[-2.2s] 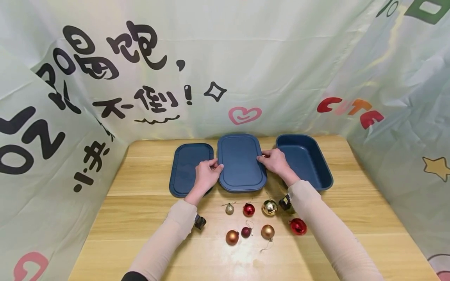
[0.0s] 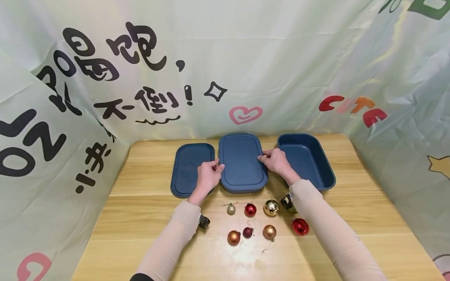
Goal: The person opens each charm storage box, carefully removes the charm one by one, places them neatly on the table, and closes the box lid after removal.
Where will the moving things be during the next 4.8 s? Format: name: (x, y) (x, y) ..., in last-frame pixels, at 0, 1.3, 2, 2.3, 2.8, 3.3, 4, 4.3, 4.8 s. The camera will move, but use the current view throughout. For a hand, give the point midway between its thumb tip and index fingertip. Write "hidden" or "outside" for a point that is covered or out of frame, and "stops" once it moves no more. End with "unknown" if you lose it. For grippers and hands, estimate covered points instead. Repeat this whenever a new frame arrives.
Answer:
left hand: (226, 161) (226, 161) (225, 161) (220, 164) (186, 163) (177, 168) (175, 171) (174, 170) (174, 164)
right hand: (263, 154) (319, 150) (333, 159) stops

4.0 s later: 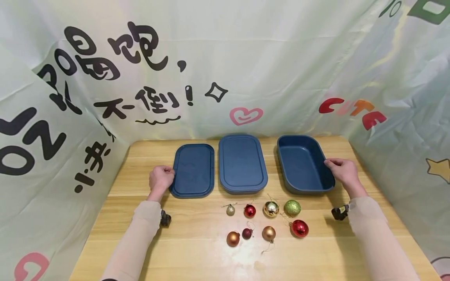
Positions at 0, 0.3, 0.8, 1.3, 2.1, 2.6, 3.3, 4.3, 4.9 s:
blue plastic box lid: (193, 170) (192, 170) (191, 169) (192, 165) (200, 157) (210, 143) (249, 144) (277, 153) (279, 155)
left hand: (175, 172) (174, 170) (173, 164) (179, 156) (194, 147) (205, 129) (250, 128) (282, 140) (284, 144)
right hand: (332, 161) (332, 161) (332, 161) (332, 161) (332, 161) (332, 161) (332, 160) (329, 151) (291, 127)

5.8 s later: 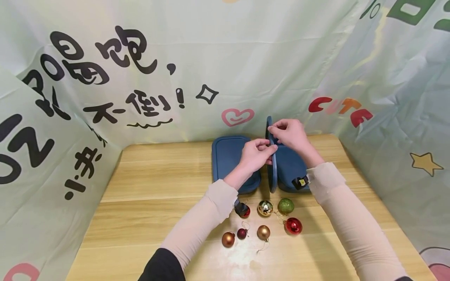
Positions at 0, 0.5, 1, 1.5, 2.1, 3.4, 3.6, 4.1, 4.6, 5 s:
blue plastic box lid: (272, 155) (275, 155) (281, 152) (287, 152) (293, 154) (297, 162) stops
left hand: (279, 143) (284, 145) (278, 150) (274, 157) (270, 157) (280, 158) stops
right hand: (274, 129) (282, 131) (293, 131) (302, 127) (315, 130) (317, 146) stops

